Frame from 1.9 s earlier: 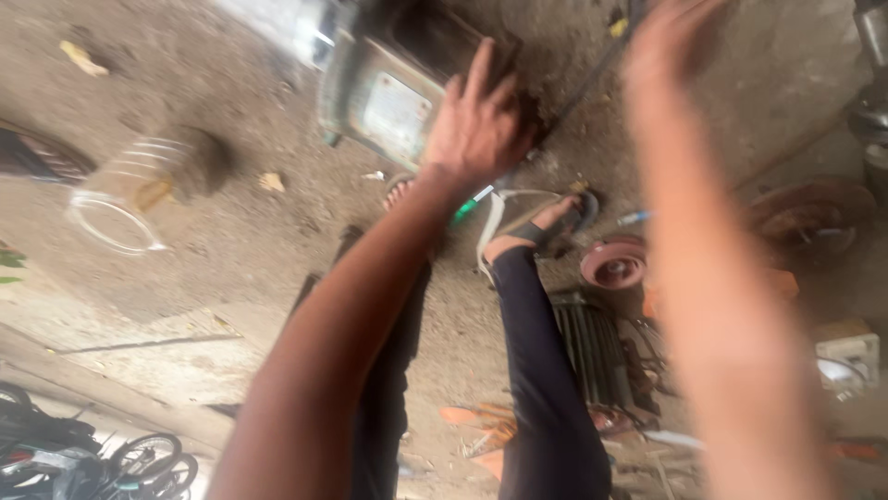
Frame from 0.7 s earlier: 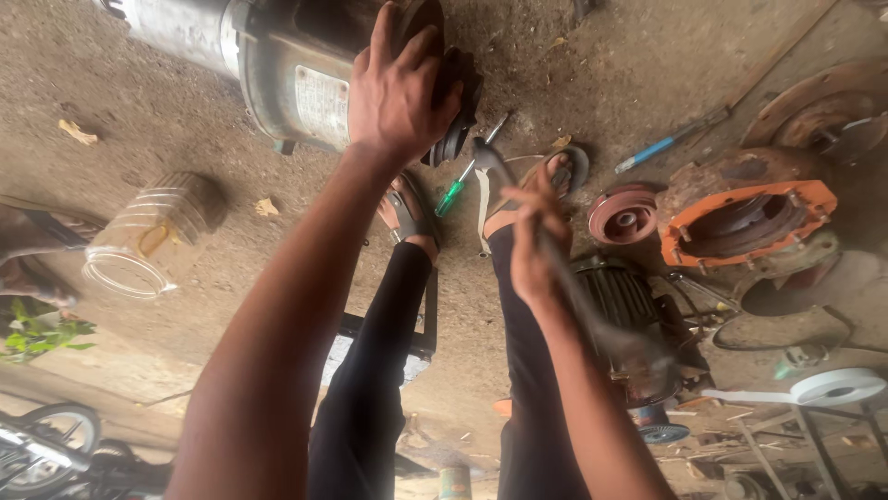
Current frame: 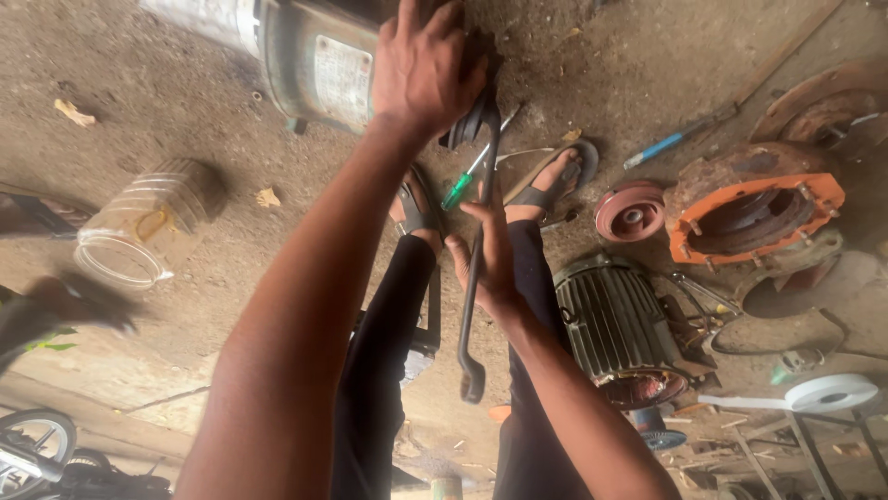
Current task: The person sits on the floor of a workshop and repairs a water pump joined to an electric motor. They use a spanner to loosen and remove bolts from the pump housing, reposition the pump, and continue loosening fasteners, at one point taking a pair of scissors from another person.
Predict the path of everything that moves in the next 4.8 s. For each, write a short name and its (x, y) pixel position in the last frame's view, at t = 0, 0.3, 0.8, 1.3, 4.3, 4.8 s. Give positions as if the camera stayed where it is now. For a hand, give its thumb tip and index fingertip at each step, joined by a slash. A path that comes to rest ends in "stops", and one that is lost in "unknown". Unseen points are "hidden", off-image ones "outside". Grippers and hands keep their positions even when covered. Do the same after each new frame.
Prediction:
long dark ring spanner: (479, 247) (523, 229) (571, 148) (619, 68) (485, 227) (473, 224)
metal pump assembly with rotor and impeller: (330, 58) (341, 56) (352, 76) (339, 71) (328, 81) (346, 96)
left hand: (483, 64)/(459, 43) (494, 68)/(463, 47) (498, 80)/(476, 72) (490, 71)/(469, 46) (483, 66)/(464, 64) (375, 156)/(356, 140)
right hand: (451, 232)/(464, 207) (497, 163)/(492, 172) unknown

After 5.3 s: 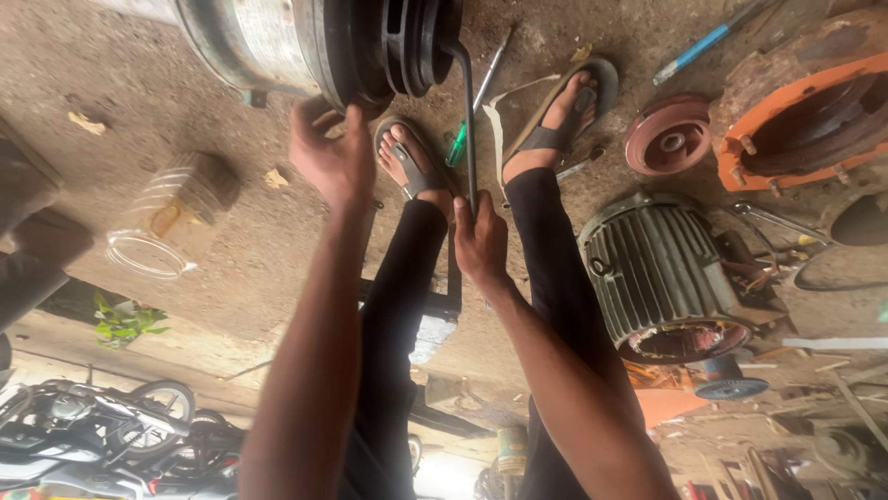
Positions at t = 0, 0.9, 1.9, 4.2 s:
long dark ring spanner: (472, 167) (468, 194) (447, 199) outside
metal pump assembly with rotor and impeller: (284, 39) (255, 34) (311, 20) (305, 14)
left hand: (351, 104)/(331, 101) outside outside outside
right hand: (458, 198)/(465, 208) (451, 209)/(455, 215) (464, 308)/(480, 243) outside

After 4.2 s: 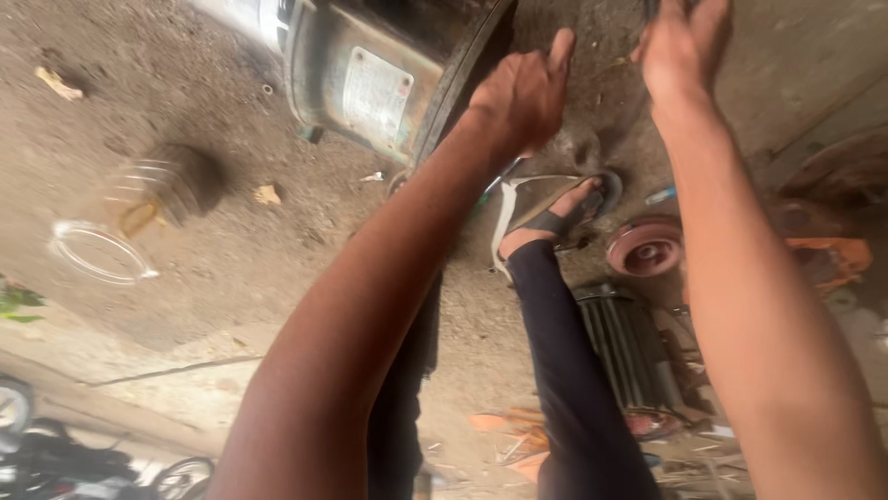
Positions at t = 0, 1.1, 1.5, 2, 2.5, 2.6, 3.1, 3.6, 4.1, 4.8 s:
long dark ring spanner: (649, 21) (669, 332) (565, 309) (487, 221) (484, 227) (482, 237) (473, 276) (487, 284) (498, 294) (523, 297)
metal pump assembly with rotor and impeller: (377, 69) (343, 41) (345, 40) (351, 38) (367, 58) (368, 51) (375, 64) (377, 67) (383, 73) (379, 66)
left hand: (538, 104)/(555, 20) (536, 62)/(534, 19) (544, 65)/(537, 33) (542, 75)/(544, 55) (568, 86)/(554, 46) (566, 79)/(556, 48) (553, 81)/(557, 38) (555, 76)/(552, 48) (554, 88)/(565, 39) (513, 202)/(507, 161)
right hand: outside (699, 273)/(673, 275) (574, 281)/(558, 298) (479, 221)/(464, 252) (461, 218)/(463, 243) (456, 234)/(460, 256) (456, 272)/(454, 277) (484, 269)/(464, 265) (512, 257)/(491, 265) (529, 271)/(510, 274)

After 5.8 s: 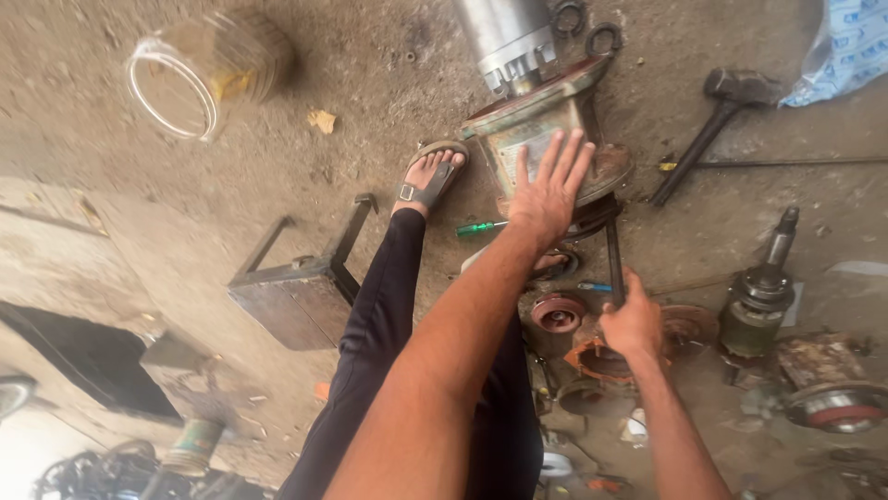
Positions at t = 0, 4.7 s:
right hand: (609, 307)/(628, 269) (555, 342)/(545, 332)

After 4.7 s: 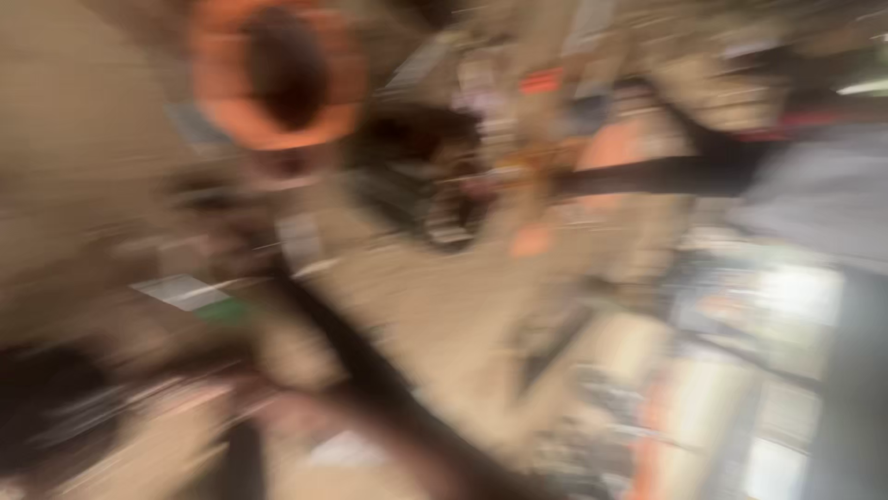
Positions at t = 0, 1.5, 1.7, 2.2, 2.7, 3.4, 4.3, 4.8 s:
right hand: (188, 368)/(187, 375) outside outside outside outside outside outside unknown

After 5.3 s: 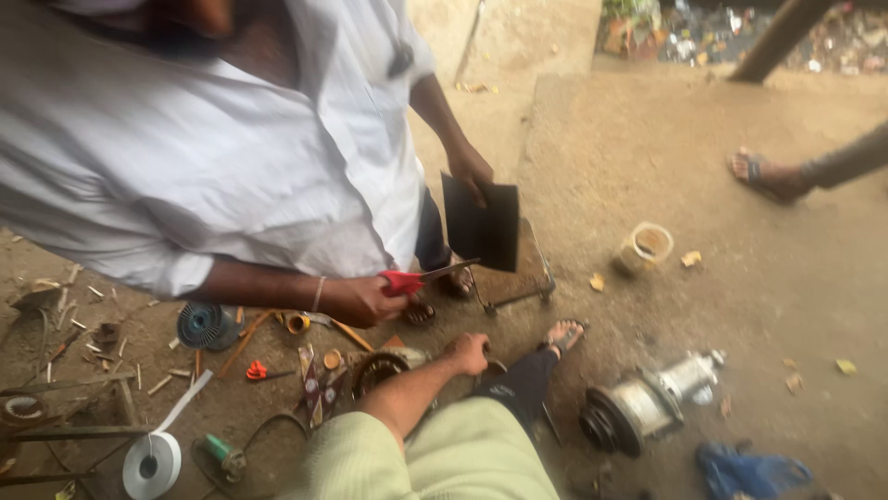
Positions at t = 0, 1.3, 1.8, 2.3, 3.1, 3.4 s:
left hand: (485, 362)/(491, 346) (488, 380)/(488, 370) (478, 363)/(472, 355) (491, 374)/(492, 365) (499, 374)/(502, 367) (487, 354)/(491, 348)

